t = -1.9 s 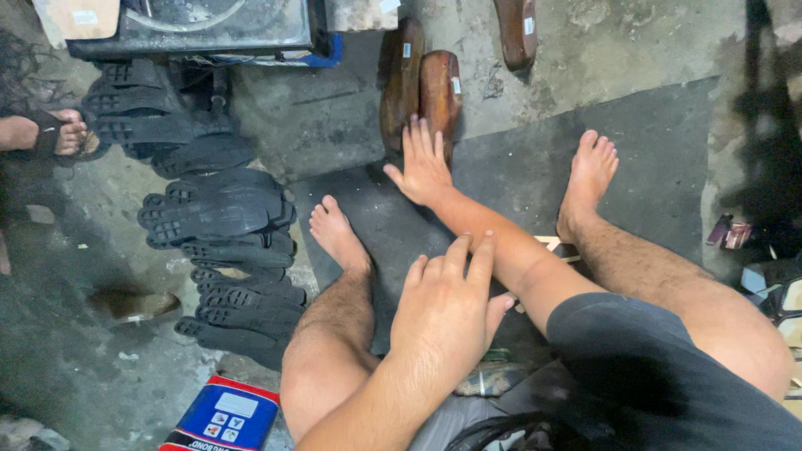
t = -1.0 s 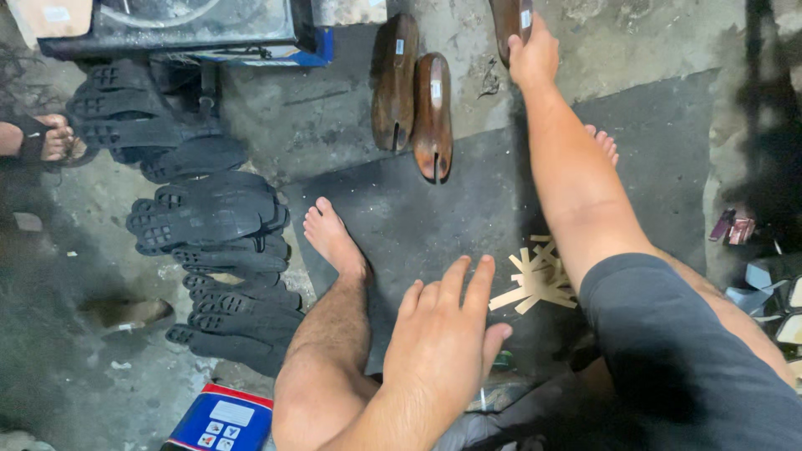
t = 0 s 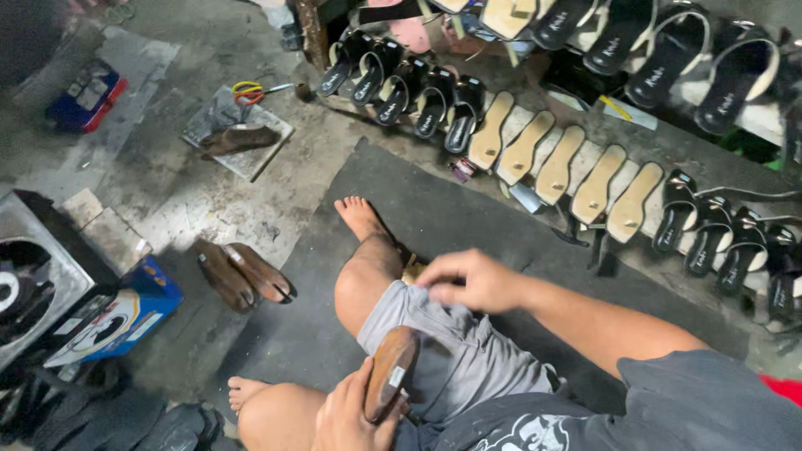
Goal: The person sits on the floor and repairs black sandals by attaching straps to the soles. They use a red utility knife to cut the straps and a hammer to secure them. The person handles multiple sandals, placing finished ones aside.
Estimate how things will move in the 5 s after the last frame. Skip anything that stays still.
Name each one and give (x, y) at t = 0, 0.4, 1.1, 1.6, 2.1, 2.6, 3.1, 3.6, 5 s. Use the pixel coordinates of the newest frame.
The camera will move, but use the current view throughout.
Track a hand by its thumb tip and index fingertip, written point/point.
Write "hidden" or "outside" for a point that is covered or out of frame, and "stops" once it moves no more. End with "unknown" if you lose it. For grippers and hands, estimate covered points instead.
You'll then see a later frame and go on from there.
brown wooden shoe last: (390, 373) (439, 327) (441, 306) (457, 307) (437, 297) outside outside outside (237, 443)
black strap sandal with tan underside: hidden outside outside outside outside (167, 428) outside outside (230, 447)
left hand: (402, 407)/(368, 354) (385, 377)/(362, 341) (372, 368)/(351, 330) (374, 369)/(349, 329) (352, 353)/(327, 323) (249, 429)/(175, 385) outside (255, 447)/(279, 365) (323, 412)/(375, 359)
right hand: (435, 295)/(423, 285) (668, 122)/(657, 120) outside/(801, 203) outside/(785, 177) outside/(797, 225) (377, 404)/(320, 362) (389, 378)/(354, 351) (380, 381)/(367, 338) (374, 373)/(325, 360)

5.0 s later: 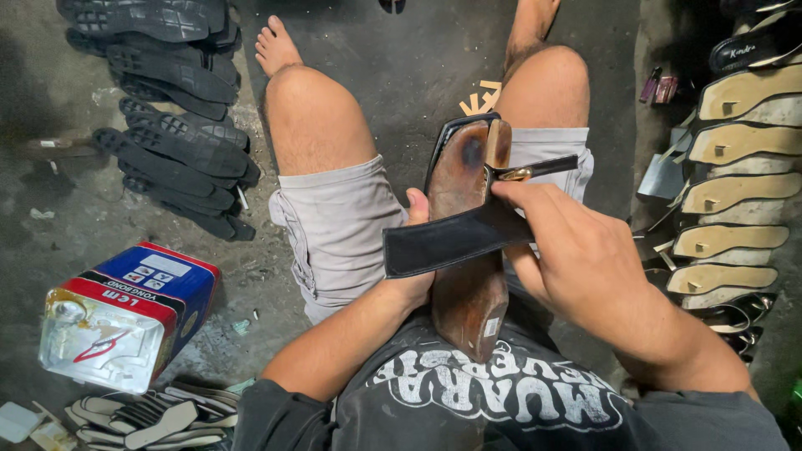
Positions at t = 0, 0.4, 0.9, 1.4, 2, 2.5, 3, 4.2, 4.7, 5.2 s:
brown wooden shoe last: (467, 238) (459, 254) (463, 239) (465, 241) (494, 244) (533, 233) (553, 241) (461, 227) (419, 230) (421, 239)
black strap sandal with tan underside: (461, 236) (458, 256) (478, 220) (489, 215) (476, 236) (469, 240) (470, 251) (411, 215) (432, 204) (444, 206)
left hand: (407, 193)/(479, 200) (398, 207)/(475, 209) (461, 268)/(470, 199) (458, 271)/(464, 202) (469, 268)/(442, 244) (452, 243)/(452, 255) (469, 253)/(460, 262) (480, 290)/(438, 204) (413, 264)/(415, 195) (410, 291)/(416, 218)
right hand: (519, 244)/(501, 185) (482, 299)/(478, 217) (501, 260)/(484, 226) (514, 261)/(523, 264) (536, 253)/(511, 250) (581, 222)/(550, 212) (586, 221)/(548, 217) (485, 266)/(515, 265) (491, 245)/(495, 256) (476, 262)/(478, 268)

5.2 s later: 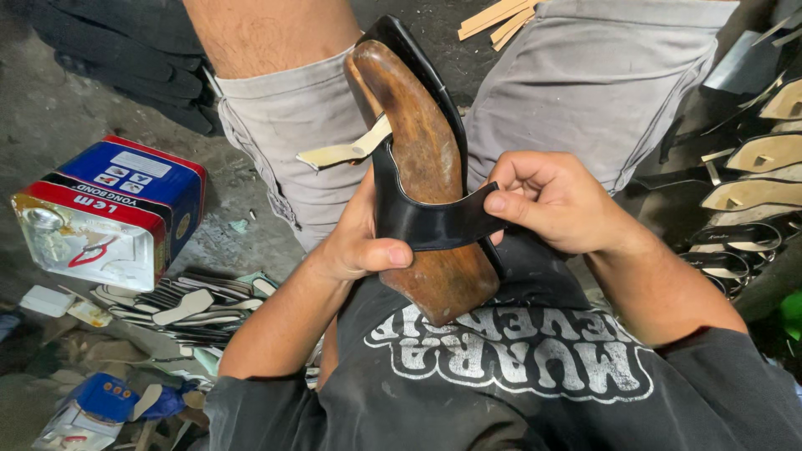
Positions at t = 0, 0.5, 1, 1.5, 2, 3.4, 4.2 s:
brown wooden shoe last: (424, 175) (440, 145) (449, 129) (469, 108) (469, 151) (463, 193) (434, 119)
black strap sandal with tan underside: (432, 194) (470, 133) (457, 116) (465, 97) (471, 160) (471, 203) (460, 120)
left hand: (405, 254)/(419, 144) (421, 221)/(413, 111) (478, 172)/(442, 97) (468, 222)/(439, 76) (381, 75)/(501, 72) (491, 209)/(442, 82) (487, 220)/outside
right hand: (495, 203)/(497, 208) (519, 210)/(456, 179) (494, 172)/(493, 144) (496, 209)/(477, 145) (586, 129)/(610, 22) (548, 128)/(534, 123) (515, 214)/(506, 142)

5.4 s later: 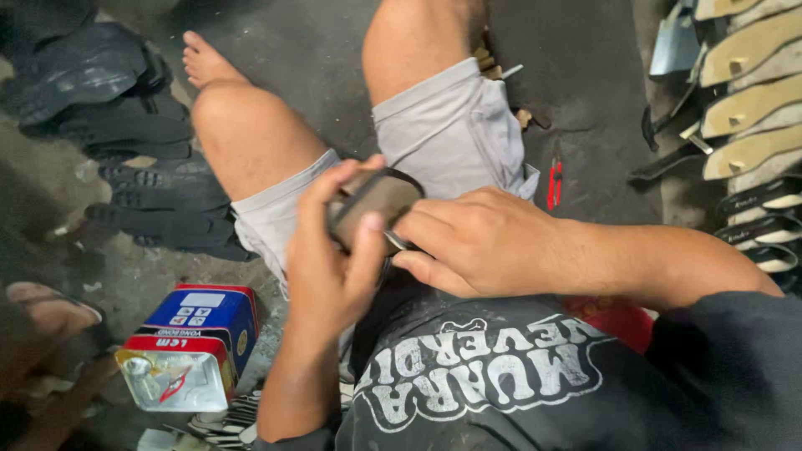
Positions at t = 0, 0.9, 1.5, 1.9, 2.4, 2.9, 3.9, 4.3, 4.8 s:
brown wooden shoe last: (370, 223) (367, 225) (377, 208) (385, 213) (387, 213) (382, 210) (388, 187) (388, 192) (379, 187)
black strap sandal with tan underside: (378, 213) (373, 207) (387, 191) (396, 198) (394, 196) (393, 191) (394, 173) (392, 178) (384, 177)
red utility knife: (554, 179) (557, 191) (550, 98) (442, 86) (434, 80) (432, 83) (442, 206) (448, 210) (434, 218)
left hand: (372, 214)/(347, 170) (338, 162)/(336, 164) (370, 152)/(366, 154) (383, 158)/(374, 157) (375, 153)/(367, 151) (377, 156)/(373, 154) (381, 161)/(378, 154) (391, 179)/(384, 173) (378, 172)/(372, 166)
right hand: (410, 266)/(421, 242) (535, 190)/(541, 195) (531, 140)/(526, 109) (409, 151)/(421, 111) (407, 137)/(416, 107) (398, 144)/(410, 113) (454, 235)/(450, 203) (451, 232)/(453, 202) (444, 238)/(438, 216)

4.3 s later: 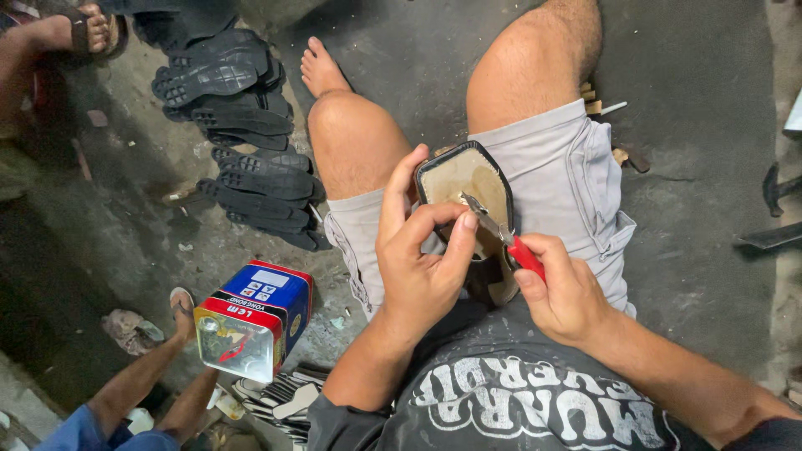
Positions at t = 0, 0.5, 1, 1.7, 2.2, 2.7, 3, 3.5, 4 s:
brown wooden shoe last: (464, 228) (456, 222) (457, 229) (458, 229) (459, 229) (456, 233) (453, 233) (478, 235) (507, 213)
black strap sandal with tan underside: (470, 215) (462, 214) (462, 217) (463, 217) (462, 219) (460, 221) (459, 224) (486, 226) (499, 219)
red utility knife: (515, 247) (500, 252) (502, 244) (502, 253) (504, 257) (496, 243) (517, 265) (556, 169) (540, 163)
left hand: (468, 216)/(462, 209) (457, 208)/(452, 202) (461, 218)/(453, 210) (459, 223)/(451, 216) (462, 223)/(454, 216) (456, 230)/(448, 224) (442, 219)/(442, 215) (475, 238)/(468, 228) (479, 216)/(465, 231)
right hand: (515, 269)/(521, 239) (507, 274)/(503, 250) (511, 270)/(500, 256) (516, 278)/(505, 259) (512, 278)/(496, 267) (506, 270)/(498, 259) (526, 288)/(517, 273) (498, 209)/(547, 173) (506, 211)/(538, 179)

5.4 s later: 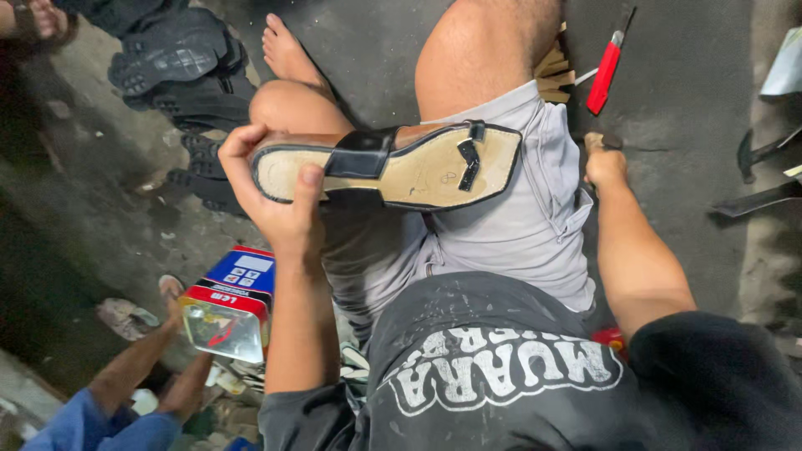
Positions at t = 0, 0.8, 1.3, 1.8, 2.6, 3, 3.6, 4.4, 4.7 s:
brown wooden shoe last: (382, 144) (375, 139) (373, 145) (365, 160) (358, 165) (359, 168) (375, 118) (347, 137) (349, 136)
black strap sandal with tan underside: (388, 169) (382, 156) (379, 162) (373, 171) (364, 170) (366, 177) (381, 138) (369, 157) (372, 157)
hammer with wooden handle: (603, 148) (586, 168) (667, 166) (676, 302) (463, 217) (453, 241) (643, 51) (599, 121) (588, 137)
left hand: (315, 167)/(262, 137) (309, 153)/(275, 139) (315, 154)/(284, 147) (312, 158)/(286, 146) (304, 151)/(288, 138) (296, 164)/(281, 149) (282, 148)/(258, 125) (272, 139)/(252, 121) (273, 155)/(248, 135)
right hand: (587, 137)/(590, 159) (608, 209)/(563, 198) (670, 205)/(591, 192) (569, 282)/(543, 207) (502, 266)/(510, 264) (482, 247)/(467, 232) (635, 72)/(617, 87) (563, 56)/(557, 42) (581, 78)/(582, 75)

